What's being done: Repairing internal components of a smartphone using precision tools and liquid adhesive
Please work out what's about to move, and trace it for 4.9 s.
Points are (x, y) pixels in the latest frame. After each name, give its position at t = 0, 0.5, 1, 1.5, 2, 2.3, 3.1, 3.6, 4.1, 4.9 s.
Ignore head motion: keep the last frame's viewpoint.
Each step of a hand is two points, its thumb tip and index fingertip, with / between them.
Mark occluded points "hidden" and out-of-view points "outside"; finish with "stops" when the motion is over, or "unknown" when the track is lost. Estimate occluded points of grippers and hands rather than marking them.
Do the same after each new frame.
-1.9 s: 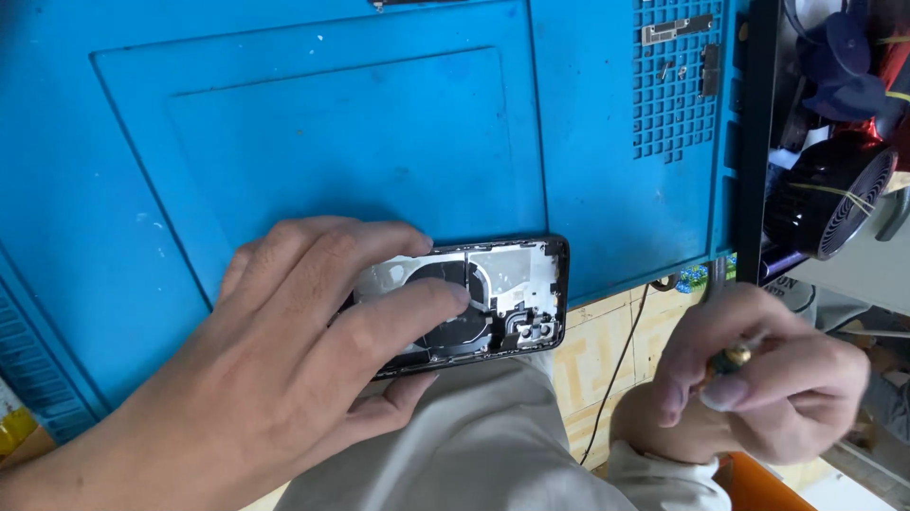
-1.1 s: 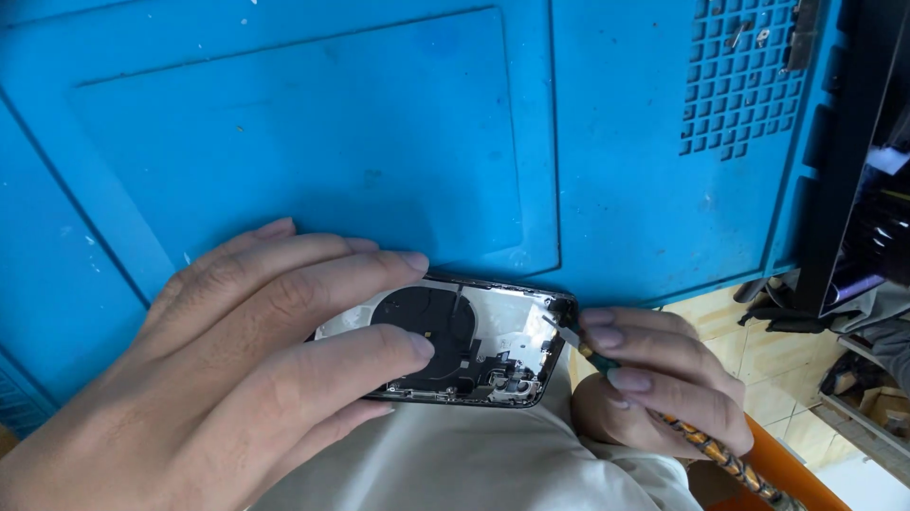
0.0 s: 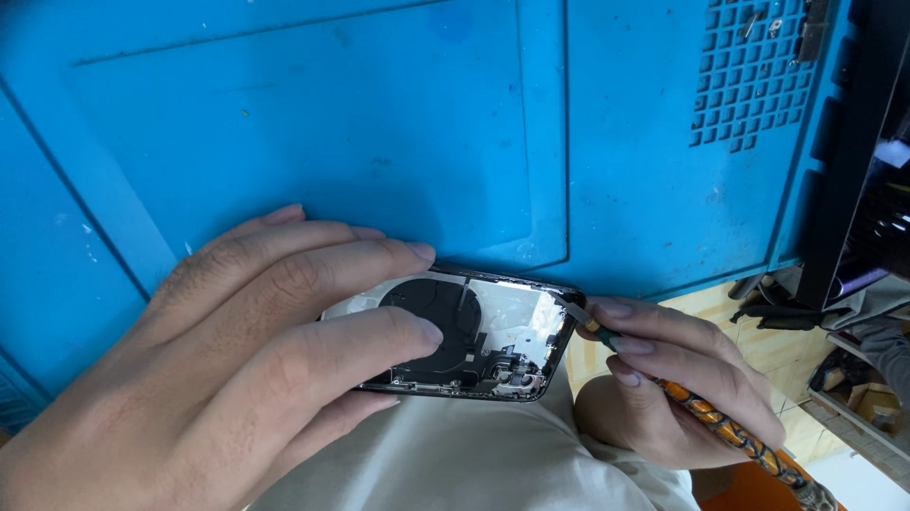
orange-handled precision knife: (694, 405) (697, 404) (693, 403) (681, 407) (661, 407) (658, 407) (661, 406) (664, 409) (722, 392) (726, 391)
left hand: (375, 429)/(433, 320) (377, 426)/(435, 320) (378, 426)/(435, 318) (374, 425)/(431, 317) (373, 423)/(430, 315) (371, 422)/(426, 316) (369, 421)/(420, 313) (368, 418)/(419, 310) (361, 421)/(416, 312) (356, 415)/(413, 308)
right hand: (615, 356)/(630, 346) (613, 361)/(633, 343) (608, 361)/(627, 344) (602, 373)/(620, 351) (580, 376)/(600, 349) (576, 371)/(597, 347) (582, 376)/(597, 344) (588, 374)/(602, 344) (668, 385)/(651, 339) (657, 365)/(650, 324)

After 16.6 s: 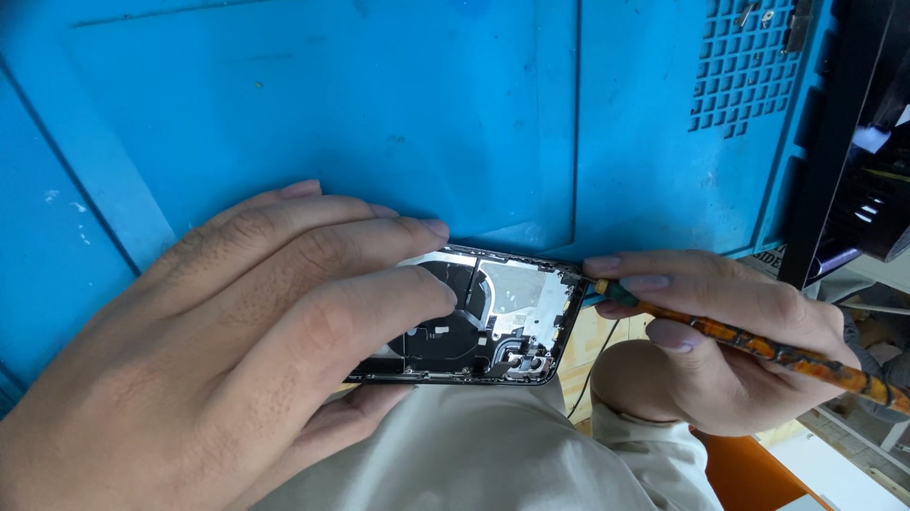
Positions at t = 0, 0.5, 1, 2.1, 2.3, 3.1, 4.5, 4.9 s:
orange-handled precision knife: (751, 342) (752, 336) (767, 344) (796, 343) (800, 345) (785, 353) stops
right hand: (644, 327)/(632, 287) (649, 327)/(659, 284) (661, 330)/(638, 283) (686, 332)/(655, 295) (680, 328)/(658, 293) (691, 323)/(661, 293) (686, 332)/(655, 298) (684, 333)/(651, 301)

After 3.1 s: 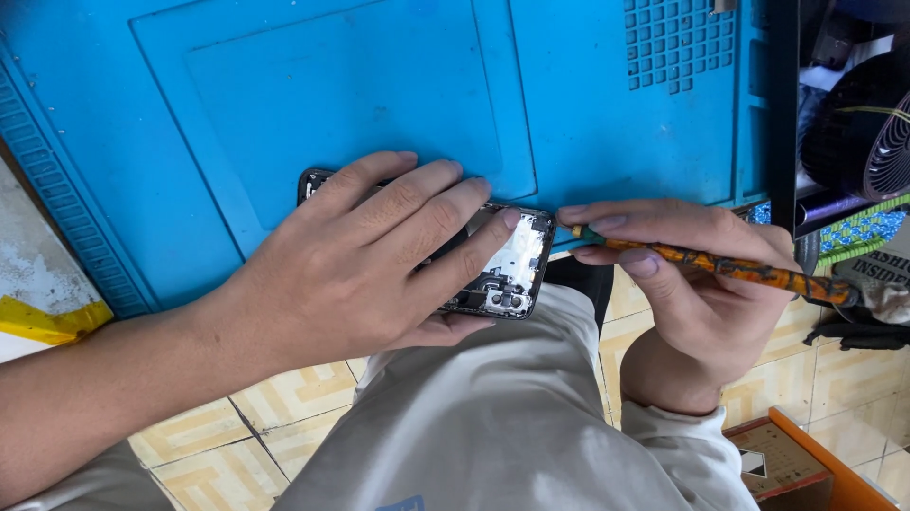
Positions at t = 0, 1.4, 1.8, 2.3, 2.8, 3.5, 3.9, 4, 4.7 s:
orange-handled precision knife: (714, 264) (714, 266) (712, 268) (699, 272) (681, 273) (704, 277) (714, 279) (713, 276) (663, 347)
left hand: (508, 324)/(507, 215) (505, 320)/(505, 217) (501, 318)/(501, 216) (506, 315)/(500, 222) (469, 229)/(468, 173) (495, 210)/(519, 202) (496, 237)/(506, 219) (505, 235)/(506, 219) (512, 195)/(500, 213)
right hand: (624, 243)/(606, 224) (617, 249)/(601, 229) (618, 251)/(598, 233) (618, 260)/(596, 238) (614, 267)/(594, 239) (622, 266)/(599, 235) (635, 265)/(606, 222) (636, 263)/(606, 222) (577, 318)/(561, 272)

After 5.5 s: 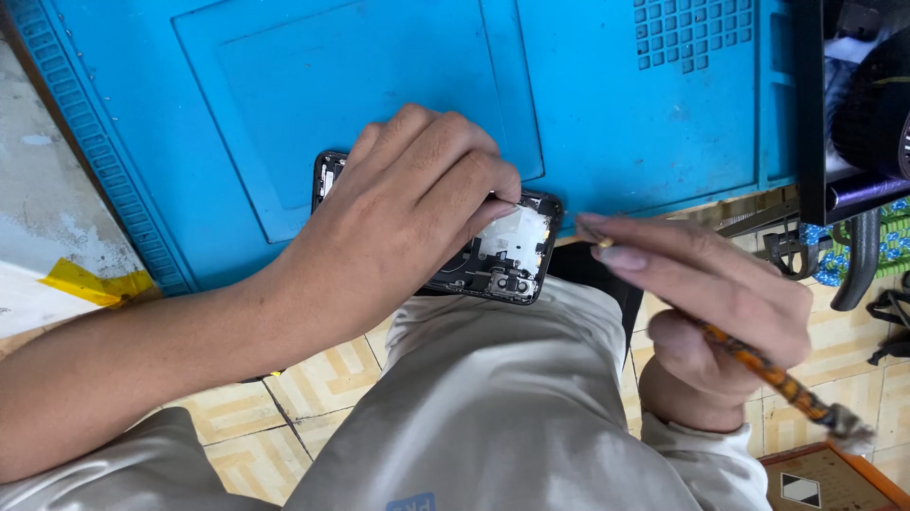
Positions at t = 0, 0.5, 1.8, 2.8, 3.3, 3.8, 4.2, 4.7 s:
open smartphone housing: (432, 227) (428, 232) (417, 230) stops
orange-handled precision knife: (721, 338) (610, 252) (597, 226) (595, 222) (584, 225) (589, 232) (588, 227) (564, 219)
left hand: (512, 189)/(498, 199) (510, 198)/(497, 201) (494, 199)/(493, 179) (452, 161)/(457, 204) (439, 156)/(450, 196) (442, 162)/(452, 202) (445, 168)/(453, 202) (469, 167)/(455, 198)
right hand: (659, 331)/(622, 253) (525, 233)/(575, 245) (524, 208)/(566, 208) (522, 211)/(567, 205) (506, 225)/(565, 208) (529, 211)/(568, 217) (525, 211)/(566, 207) (497, 219)/(548, 194)

